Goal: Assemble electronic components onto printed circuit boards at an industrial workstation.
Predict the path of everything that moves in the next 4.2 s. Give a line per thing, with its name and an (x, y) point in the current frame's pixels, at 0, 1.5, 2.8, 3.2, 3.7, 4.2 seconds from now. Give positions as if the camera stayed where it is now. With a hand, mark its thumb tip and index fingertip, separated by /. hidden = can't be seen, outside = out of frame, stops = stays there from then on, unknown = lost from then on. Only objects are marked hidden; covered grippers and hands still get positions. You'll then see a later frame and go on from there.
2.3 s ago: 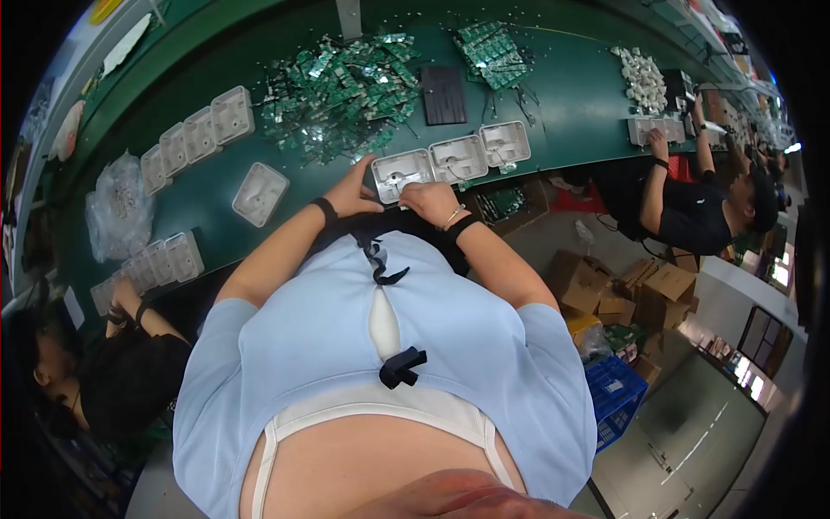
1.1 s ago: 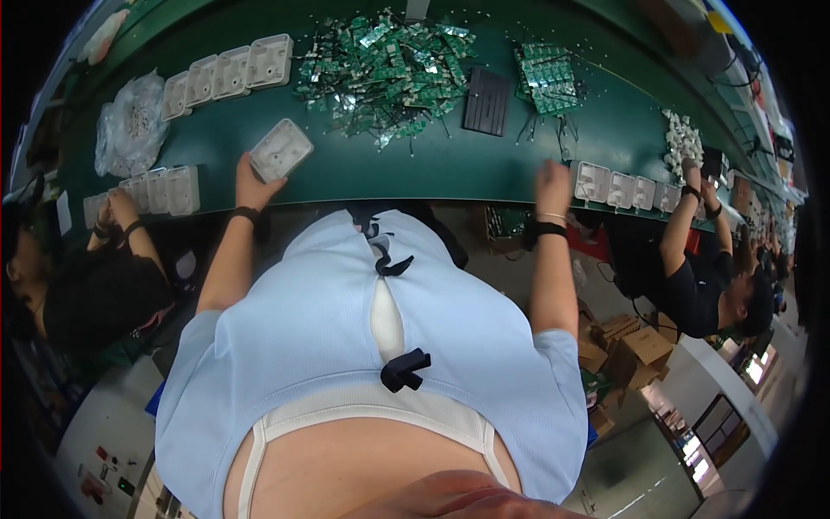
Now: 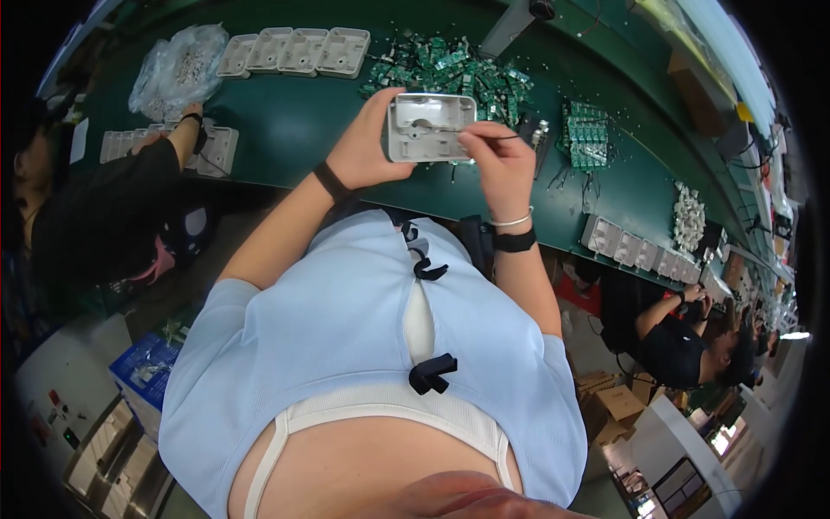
white plastic housing: (431, 127) (446, 124) (511, 185) (548, 228) (560, 223) (569, 223)
white plastic housing: (344, 52) (344, 52) (344, 52) (344, 52) (332, 61) (360, 172)
white plastic housing: (305, 51) (305, 51) (305, 51) (290, 56) (283, 60) (312, 146)
green circuit board with wire: (534, 135) (457, 158) (483, 222) (527, 249) (542, 247) hidden
left hand: (407, 162)/(400, 89) (420, 158)/(418, 80) (326, 69)/(312, 54) (307, 63)/(296, 59) (295, 70)/(287, 66) (315, 170)/(313, 159)
right hand: (474, 134)/(471, 128) (452, 168)/(454, 157) (483, 219)/(485, 215) (524, 248)/(525, 247) (541, 245)/(541, 242) (534, 227)/(537, 220)

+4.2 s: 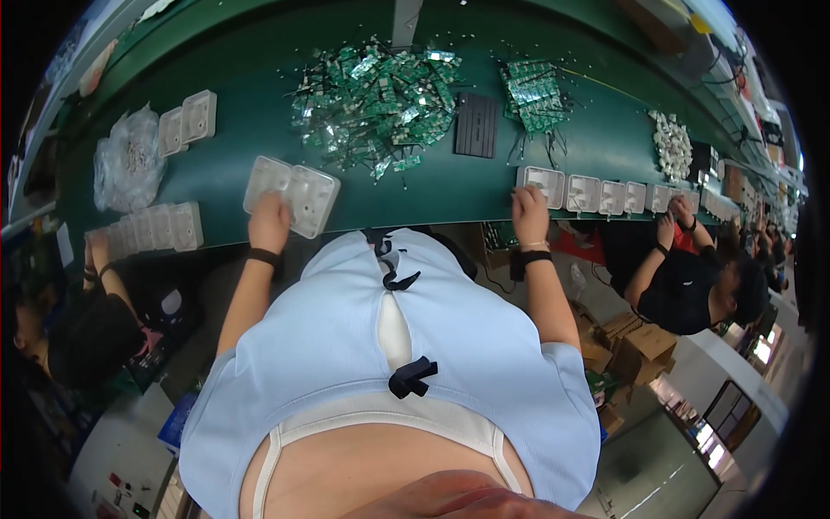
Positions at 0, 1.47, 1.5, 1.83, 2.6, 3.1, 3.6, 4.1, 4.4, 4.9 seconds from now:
white plastic housing: (311, 200) (331, 209) (331, 210) (331, 210) (297, 194) (265, 214) (236, 248) (233, 268) (264, 261) (302, 211)
green circuit board with wire: hidden (460, 110) (459, 112) (460, 113) (451, 104) (380, 122) (370, 126) (367, 114) (362, 135) (380, 150)
left hand: (284, 203)/(279, 194) (341, 233)/(339, 229) (343, 234)/(341, 229) (343, 230)/(336, 202) (352, 194)/(309, 137) (368, 183)/(332, 113) (369, 182)/(332, 112) (362, 193)/(339, 120) (360, 196)/(342, 125) (354, 187)/(327, 125)
right hand: (515, 196)/(517, 188) (476, 127)/(473, 124) (475, 128)/(472, 126) (473, 127)/(470, 123) (429, 129)/(428, 121) (391, 149)/(385, 143) (381, 157)/(374, 152) (400, 134)/(393, 124) (394, 151)/(382, 141) (385, 174)/(378, 163)

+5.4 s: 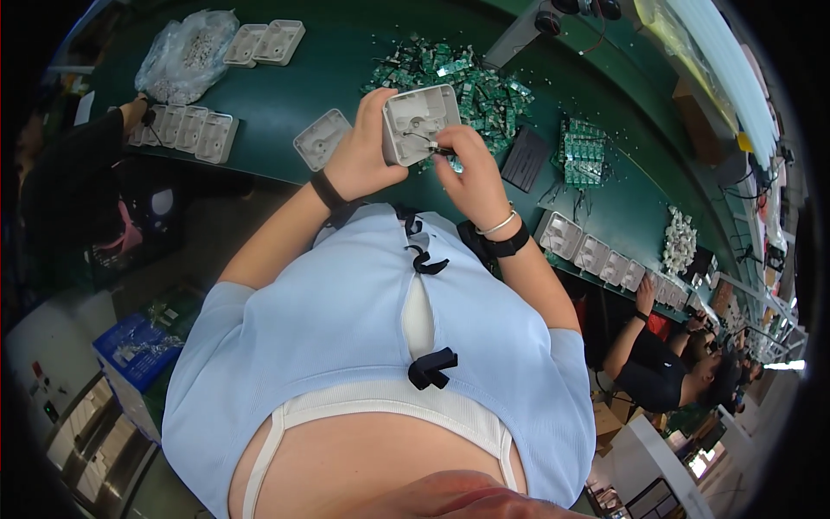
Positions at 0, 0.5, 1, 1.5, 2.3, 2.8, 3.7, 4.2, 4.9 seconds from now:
white plastic housing: (421, 123) (422, 120) (449, 160) (514, 223) (532, 221) stops
white plastic housing: (323, 139) (323, 139) (323, 139) (335, 135) (328, 142) (358, 141) (427, 120) stops
green circuit board with wire: (450, 158) (426, 161) (437, 195) (504, 246) hidden hidden hidden hidden hidden
green circuit board with wire: hidden hidden hidden hidden (496, 151) (508, 115) (477, 102) (465, 95) (440, 86)
left hand: (402, 163)/(394, 92) (402, 160)/(393, 91) (421, 186)/(435, 126) (337, 167)/(324, 117) (323, 171)/(301, 126) (346, 170)/(325, 112) (412, 156)/(403, 75) stops
right hand: (433, 161)/(433, 143) (434, 169)/(434, 159) (444, 195)/(442, 186) (504, 249)/(502, 240) (500, 156)/(500, 145) (517, 132)/(514, 128) (452, 125)/(448, 119) (439, 122)/(440, 116) (434, 140)/(434, 120)

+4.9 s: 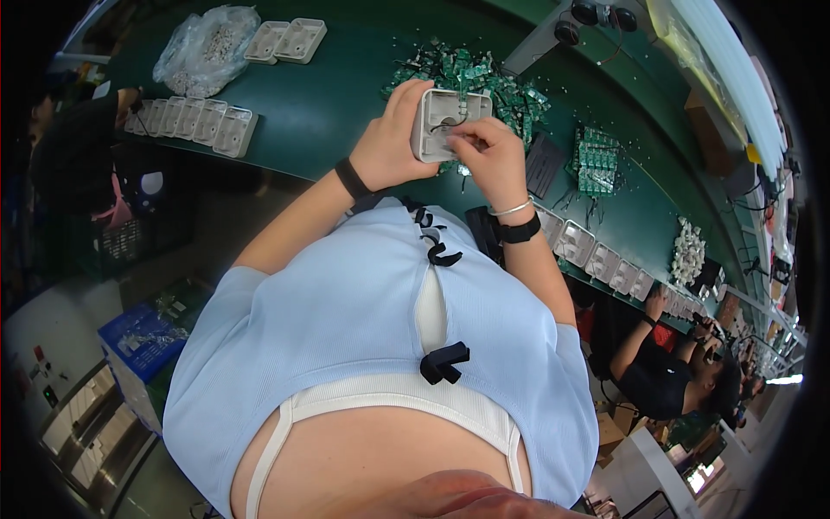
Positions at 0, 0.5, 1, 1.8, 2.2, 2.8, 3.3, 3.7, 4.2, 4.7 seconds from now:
white plastic housing: (453, 125) (448, 145) (444, 131) (425, 108) (423, 104) (397, 101) (372, 113) (432, 154) (494, 198) (497, 200)
white plastic housing: (301, 39) (301, 39) (301, 39) (301, 39) (301, 39) (301, 39) (301, 39) (301, 39) (308, 40) (338, 63)
white plastic housing: (267, 42) (267, 42) (267, 42) (267, 42) (267, 42) (267, 42) (267, 42) (267, 42) (272, 44) (300, 60)
green circuit board with wire: (463, 91) (475, 113) (444, 162) (438, 149) (436, 150) (412, 152) (383, 164) (431, 205) (483, 238) (487, 236)
left hand: (437, 157)/(428, 83) (424, 172)/(439, 101) (421, 161)/(424, 91) (419, 150)/(390, 80) (416, 147)/(391, 78) (402, 151)/(388, 81) (377, 171)/(383, 115) (318, 67)/(280, 43) (314, 66)/(284, 45) (337, 91)/(308, 66)
right hand: (455, 143)/(456, 123) (484, 134)/(473, 123) (442, 155)/(440, 153) (437, 158)/(435, 142) (436, 158)/(432, 146) (417, 150)/(415, 138) (392, 168)/(387, 162) (437, 211)/(432, 204) (487, 247)/(483, 235) (490, 240)/(488, 232)

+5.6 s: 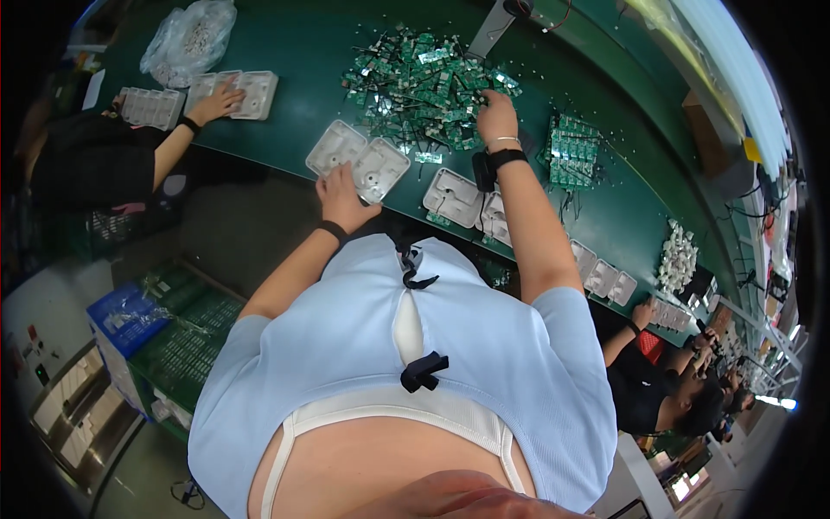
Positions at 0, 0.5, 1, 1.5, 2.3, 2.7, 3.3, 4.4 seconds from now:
white plastic housing: (336, 149) (339, 151) (340, 149) (403, 114) (446, 135) (448, 134) (437, 129) (425, 133)
green circuit board with wire: (482, 99) (501, 98) (537, 116) (546, 121) (506, 148) (507, 145) (485, 121) (459, 182)
left hand: (376, 206)/(348, 162) (352, 204)/(322, 155) (342, 182)/(310, 145) (386, 160)/(360, 88) (426, 177)/(414, 98) (427, 177)/(417, 97) (418, 172)/(411, 91) (413, 173)/(394, 95)
right hand: (478, 101)/(481, 90) (502, 102)/(499, 97) (532, 121)/(527, 115) (480, 134)/(480, 122) (446, 149)/(446, 142) (450, 144)/(451, 139) (464, 144)/(468, 134) (442, 186)/(441, 172)

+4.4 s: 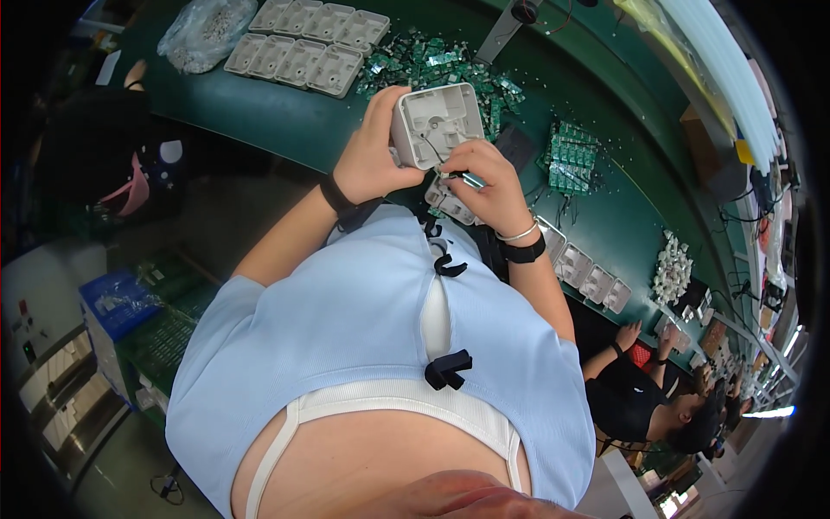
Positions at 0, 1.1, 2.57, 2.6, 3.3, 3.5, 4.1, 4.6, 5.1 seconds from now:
white plastic housing: (503, 212) (503, 212) (588, 261) (591, 263) (620, 284) stops
white plastic housing: (450, 200) (450, 200) (559, 245) (563, 248) (600, 273) stops
white plastic housing: hidden (392, 163) (345, 146) (345, 148) (354, 152) (353, 154) (343, 143) (352, 136) (414, 118)
white plastic housing: (438, 126) (468, 177) (522, 232) (527, 233) (574, 261) stops
green circuit board with wire: (464, 178) (442, 209) (510, 258) (515, 258) hidden hidden hidden hidden hidden
green circuit board with wire: hidden hidden hidden hidden hidden hidden (496, 208) (517, 223) (513, 203)
left hand: (420, 166)/(408, 91) (386, 200)/(377, 138) (319, 167)/(338, 121) (320, 168)/(339, 122) (330, 173)/(349, 130) (330, 177)/(341, 128) (322, 171)/(327, 120) (325, 164)/(339, 111) (380, 145)/(394, 80)
right hand: (448, 180)/(448, 167) (448, 205)/(453, 205) (504, 254)/(504, 251) (511, 257)/(511, 254) (554, 258)/(561, 249) (468, 183)/(480, 171) (500, 214)/(502, 206) (491, 188)/(492, 192) (516, 206)/(514, 203)

